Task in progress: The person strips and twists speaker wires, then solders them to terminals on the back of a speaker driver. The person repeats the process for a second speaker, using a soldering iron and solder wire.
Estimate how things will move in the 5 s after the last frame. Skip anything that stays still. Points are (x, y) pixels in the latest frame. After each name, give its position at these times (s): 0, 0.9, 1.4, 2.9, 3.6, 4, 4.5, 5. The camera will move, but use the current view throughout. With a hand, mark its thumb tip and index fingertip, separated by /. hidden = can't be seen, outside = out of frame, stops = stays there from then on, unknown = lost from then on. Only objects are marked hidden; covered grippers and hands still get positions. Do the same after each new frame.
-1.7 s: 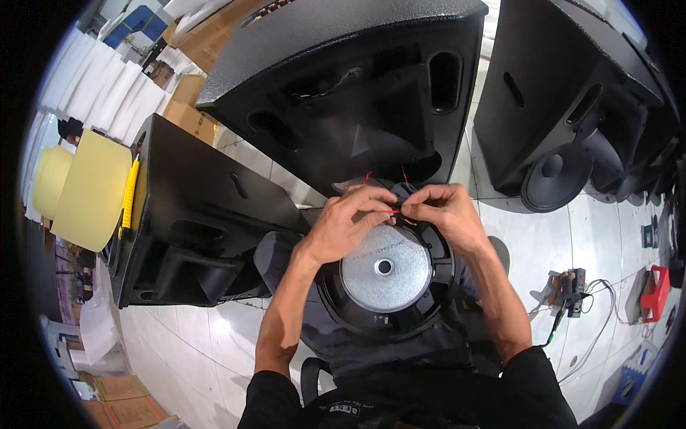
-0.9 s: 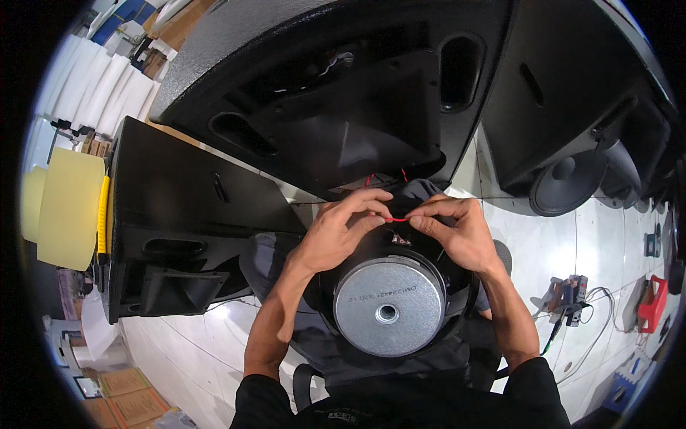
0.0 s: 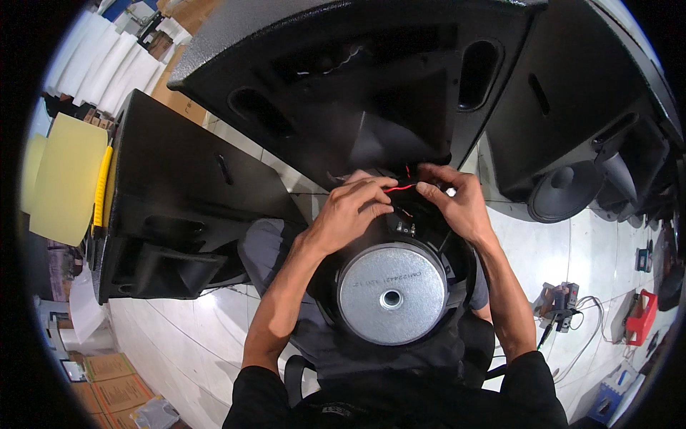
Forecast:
red and black twisted speaker wire: (401, 188) (405, 212) (404, 217) hidden hidden (404, 210) (403, 218) (403, 216)
left hand: (389, 209)/(383, 203) (395, 221)/(397, 214) (396, 223)/(397, 216) (404, 223)/(405, 214) (419, 216)/(414, 212) (397, 224)/(396, 215) stops
right hand: (422, 185)/(424, 175) (427, 231)/(422, 221) (428, 232)/(423, 223) (440, 212)/(426, 206) (441, 209)/(441, 203) (416, 223)/(425, 219) (423, 229)/(412, 222) (416, 226)/(411, 222)

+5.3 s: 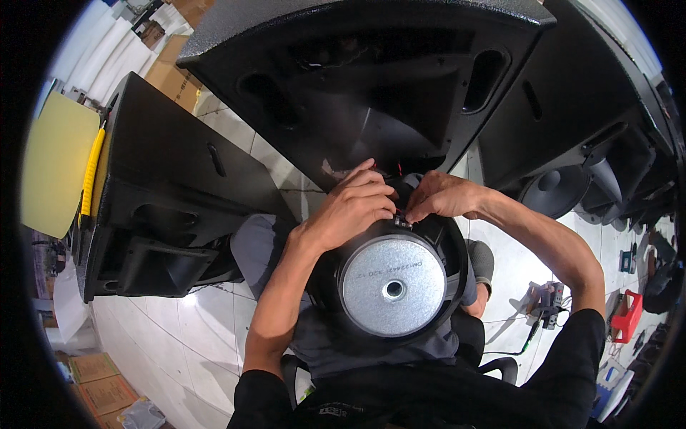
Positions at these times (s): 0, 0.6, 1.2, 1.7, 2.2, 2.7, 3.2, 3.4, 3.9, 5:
red and black twisted speaker wire: (400, 208) (402, 201) (403, 200) (402, 203) (403, 192) (403, 194) (403, 200) stops
left hand: (386, 215)/(390, 208) (389, 205)/(388, 205) (389, 205)/(398, 204) (393, 197)/(398, 191) (395, 205)/(398, 191) (397, 203)/(394, 200) (393, 216)/(397, 209) (389, 218)/(394, 211) (390, 222)/(392, 216) (385, 225)/(387, 216)
right hand: (408, 219)/(408, 219) (409, 220)/(413, 219) (419, 215)/(416, 212) (418, 221)/(417, 217) (405, 208)/(413, 200) (416, 214)/(403, 206) (408, 218)/(399, 209) (404, 216)/(398, 211) (403, 221)/(393, 218) (395, 223)/(386, 216)

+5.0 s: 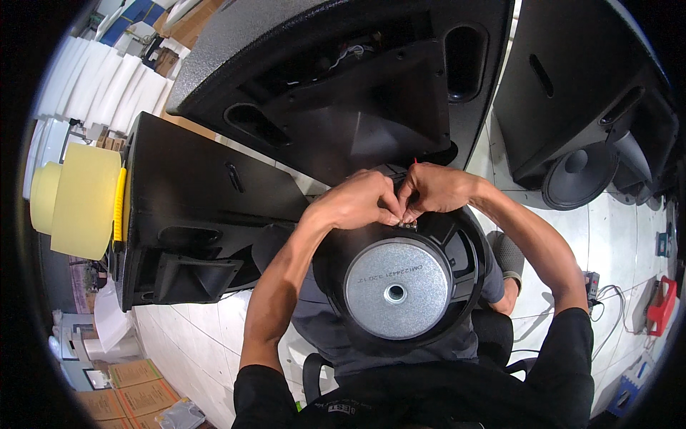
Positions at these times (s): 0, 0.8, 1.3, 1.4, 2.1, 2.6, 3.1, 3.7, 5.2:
left hand: (394, 226)/(397, 217) (391, 207)/(388, 198) (403, 219)/(387, 216) (402, 219)/(387, 218) (396, 218)/(392, 220) (404, 219)/(401, 218) (395, 222)/(397, 220) (396, 224)/(401, 220) (403, 220)/(383, 224)

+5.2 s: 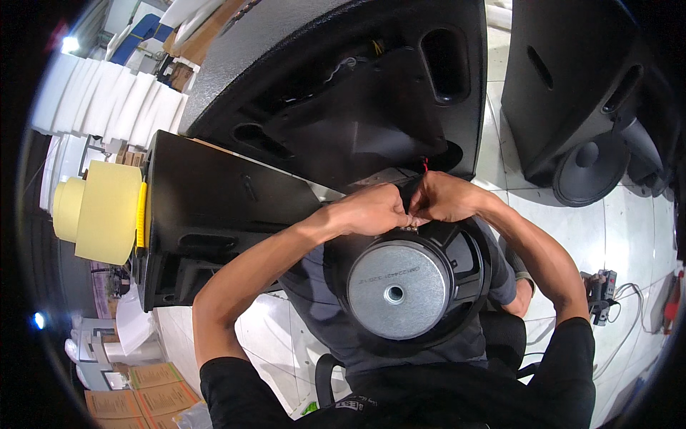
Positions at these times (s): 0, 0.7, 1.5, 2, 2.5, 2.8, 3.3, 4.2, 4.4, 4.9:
left hand: (408, 224)/(389, 228) (403, 221)/(398, 220) (408, 217)/(404, 221) (409, 224)/(402, 228) (416, 222)/(409, 232) (427, 220)/(411, 231) (436, 207)/(431, 201) (415, 229)/(414, 228) stops
right hand: (419, 222)/(414, 219) (418, 218)/(412, 217) (415, 219)/(407, 215) (418, 218)/(410, 216) (424, 221)/(419, 215) (430, 213)/(425, 212) (442, 206)/(434, 203) (418, 220)/(413, 214) (420, 217)/(412, 214) (422, 202)/(415, 199)

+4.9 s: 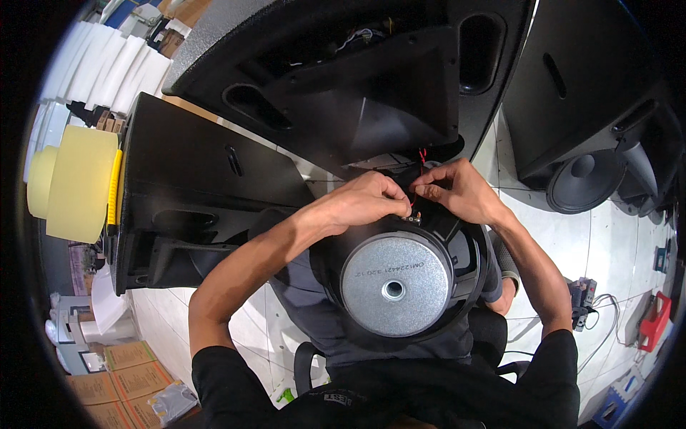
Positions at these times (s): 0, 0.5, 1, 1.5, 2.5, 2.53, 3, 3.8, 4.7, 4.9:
blue spool of solder wire: hidden hidden hidden hidden hidden hidden (331, 249) (315, 252) (319, 339) (334, 347)
left hand: (411, 214)/(405, 217) (405, 218)/(408, 212) (414, 215)/(395, 209) (406, 212)/(400, 211) (260, 219)/(264, 212) (246, 228)/(251, 222) (316, 282)/(315, 283) (322, 249)/(330, 256) (308, 351)/(303, 305) (300, 339)/(305, 286)
right hand: (422, 190)/(414, 187) (419, 191)/(411, 187) (421, 185)/(414, 181) (422, 186)/(414, 180) (516, 199)/(512, 191) (525, 203)/(522, 194) (551, 230)/(547, 222) (570, 268)/(569, 260) (343, 370)/(344, 359) (375, 364)/(377, 346)

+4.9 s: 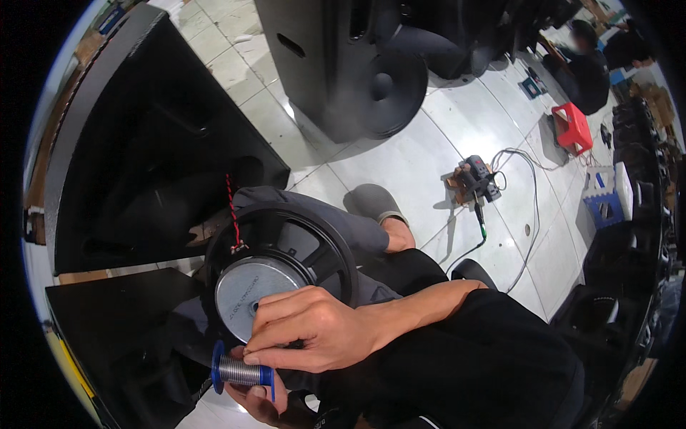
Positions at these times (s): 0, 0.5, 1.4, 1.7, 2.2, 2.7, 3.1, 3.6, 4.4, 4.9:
blue spool of solder wire: (242, 372) (181, 344) (186, 302) (190, 286) (194, 270) (198, 261) (202, 258) (206, 256) (196, 266) (207, 255)
soldering iron with green and black handle: (478, 210) (478, 210) (514, 203) (464, 167) (338, 198) (331, 204) stops
left hand: (248, 389)/(224, 350) (188, 356)/(180, 329) (198, 302)/(188, 283) (195, 289)/(190, 268) (202, 276)/(196, 255) (209, 268)/(203, 249) (214, 266)/(206, 248) (218, 265)/(209, 247) (208, 272)/(200, 253) (218, 263)/(209, 248)
right hand: (264, 364)/(257, 351) (503, 218)/(494, 197) (521, 217)/(521, 206) (494, 177)/(492, 159) (371, 182)/(355, 182) (360, 187)/(345, 189) (360, 189)/(347, 191) stops

